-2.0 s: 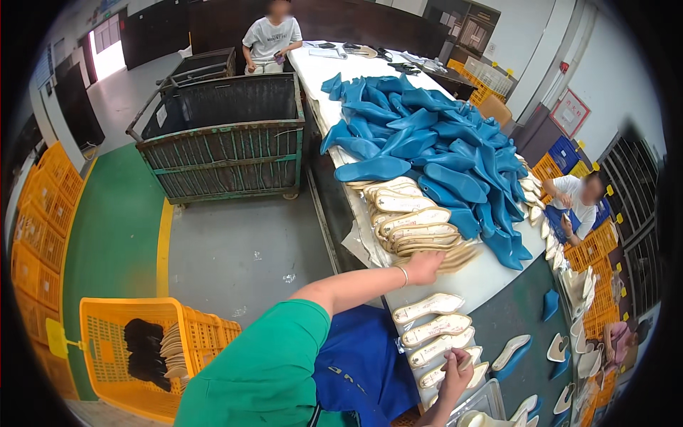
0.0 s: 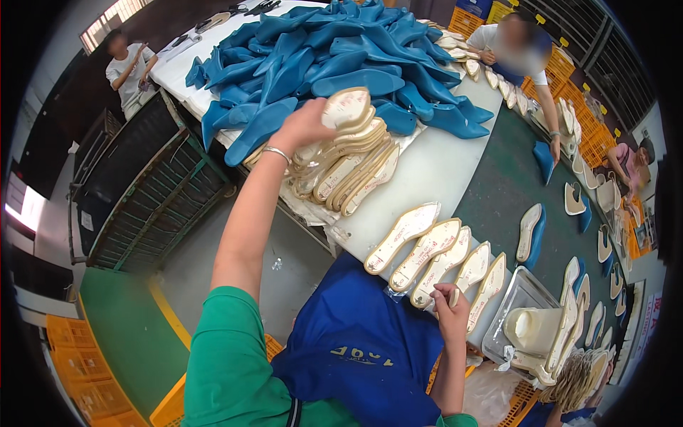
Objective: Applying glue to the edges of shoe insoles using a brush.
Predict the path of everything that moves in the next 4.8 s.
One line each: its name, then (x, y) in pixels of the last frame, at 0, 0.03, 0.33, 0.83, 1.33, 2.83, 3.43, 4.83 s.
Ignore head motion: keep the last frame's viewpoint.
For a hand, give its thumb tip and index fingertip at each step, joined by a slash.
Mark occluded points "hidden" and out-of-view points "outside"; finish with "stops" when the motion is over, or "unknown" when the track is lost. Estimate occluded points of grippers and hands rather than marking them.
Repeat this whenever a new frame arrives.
wooden glue brush: (454, 297) (453, 296) (447, 297) (486, 306) (537, 344) (460, 315) (467, 305) (480, 277)
stack of cream insoles: (339, 133) (337, 135) (333, 140) (326, 139) stops
cream insole with red print: (339, 111) (334, 110) (317, 116) (286, 101) (410, 287) (415, 305) (413, 303) (404, 301)
left hand: (333, 132)/(327, 108) (327, 127)/(321, 105) (305, 131)/(300, 115) (276, 96)/(292, 87) (396, 299)/(408, 265) (396, 328)/(414, 296) (387, 329)/(410, 297) (370, 329)/(394, 298)
right hand: (437, 293)/(436, 288) (436, 292)/(435, 287) (430, 292)/(429, 287) (480, 294)/(466, 291) (535, 338)/(536, 336) (457, 311)/(456, 307) (455, 303)/(457, 299) (480, 271)/(478, 273)

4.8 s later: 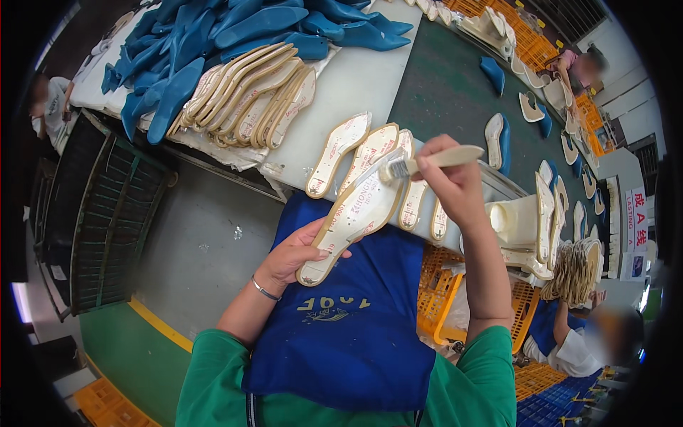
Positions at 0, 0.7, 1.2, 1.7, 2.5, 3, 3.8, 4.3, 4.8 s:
wooden glue brush: (429, 162) (417, 193) (409, 196) (380, 204) (399, 132) (342, 139) (276, 181) stops
cream insole with red print: (355, 215) (349, 204) (347, 201) (343, 193) (322, 191) (258, 195) (239, 158) stops
left hand: (328, 254)/(345, 215) (339, 237)/(348, 195) (339, 227)/(344, 183) (343, 227)/(345, 182) (313, 233)/(315, 188) (259, 240)/(256, 196) (108, 238)/(125, 194) (60, 229)/(77, 210) (129, 213)/(134, 210)
right hand: (426, 155)/(425, 159) (400, 193)/(400, 193) (394, 196)/(395, 195) (362, 196)/(368, 197) (379, 131)/(382, 138) (331, 122)/(330, 136) (256, 199)/(254, 191) (258, 194)/(259, 184) (258, 197)/(259, 186)

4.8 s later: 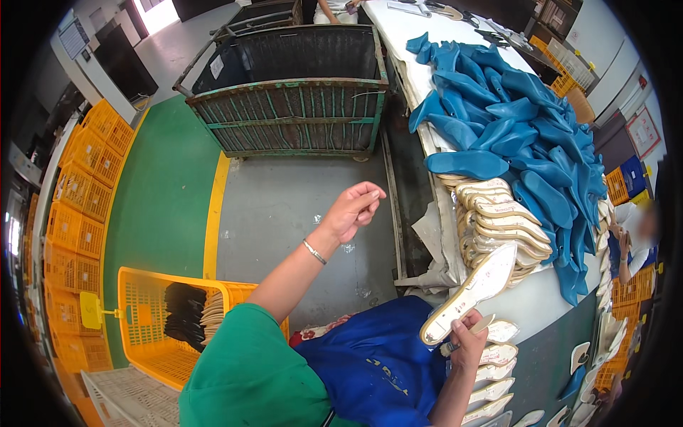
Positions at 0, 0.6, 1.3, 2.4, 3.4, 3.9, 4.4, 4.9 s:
wooden glue brush: (474, 331) (473, 328) (469, 328) (468, 326) (468, 331) (466, 332) (467, 328) (462, 321)
cream insole with red print: (473, 291) (471, 291) (468, 291) (468, 288) (466, 295) (465, 297) (464, 294) (456, 289)
left hand: (376, 191)/(381, 196) (350, 180)/(360, 173) (399, 252)/(401, 254) (350, 182)/(366, 166) (333, 138)/(350, 129) (338, 116)/(351, 111) (385, 134)/(391, 130) (393, 311)/(395, 315)
right hand: (455, 321)/(458, 313) (453, 320)/(456, 311) (451, 319)/(454, 309) (449, 318)/(452, 308) (447, 323)/(450, 312) (448, 325)/(450, 315) (448, 321)/(450, 311) (442, 316)/(443, 307)

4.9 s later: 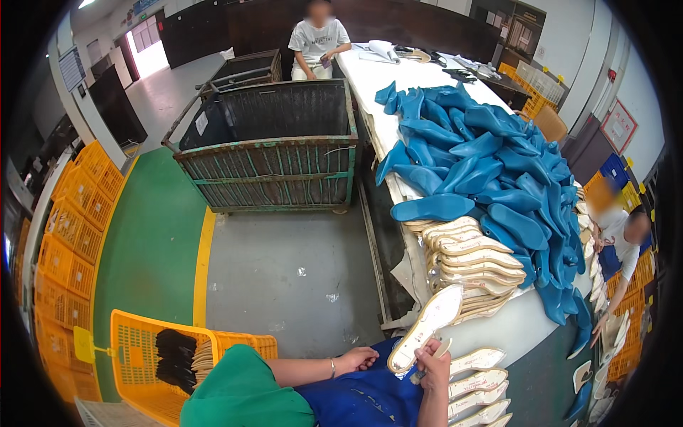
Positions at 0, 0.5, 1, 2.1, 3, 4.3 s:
wooden glue brush: (438, 353) (436, 353) (439, 356) (442, 384) (444, 406) outside
cream insole with red print: (428, 326) (426, 327) (428, 327) (436, 359) (438, 383) (504, 422)
left hand: (376, 352)/(377, 355) (378, 354)/(380, 358) (347, 285)/(353, 290) (328, 268)/(332, 269) (342, 222)/(336, 197) (540, 294)/(557, 281)
right hand: (417, 351)/(418, 343) (415, 351)/(416, 342) (418, 353)/(420, 344) (422, 381)/(425, 370) (427, 401)/(430, 391) outside

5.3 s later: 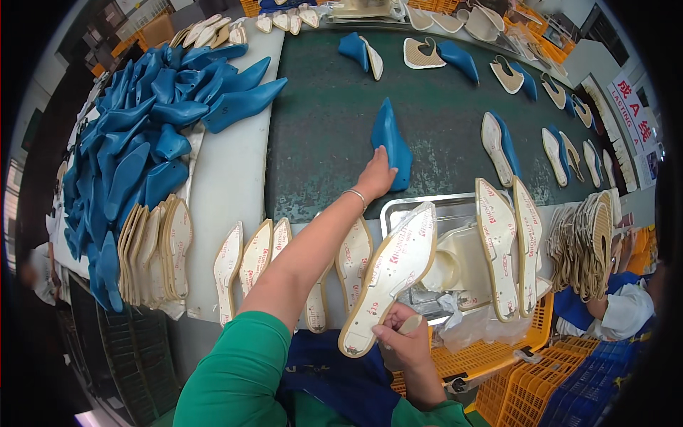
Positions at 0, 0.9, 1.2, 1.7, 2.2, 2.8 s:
wooden glue brush: (409, 327) hidden hidden (243, 114) (233, 100) (265, 145)
cream insole with red print: (390, 275) (390, 134) (384, 132) (393, 141) stops
blue shoe last: (391, 144) (373, 141) stops
blue shoe last: (242, 105) (242, 105) (242, 105) (230, 109) (245, 110) (267, 161)
left hand: (396, 170)/(379, 146) (192, 292)/(185, 275) (203, 278)/(197, 259) (220, 249)/(215, 229) stops
right hand: (376, 329)/(372, 310) (402, 155)/(404, 149) (397, 147)/(398, 140) (250, 118)/(247, 105) (240, 107)/(241, 102) (264, 160)/(273, 150)

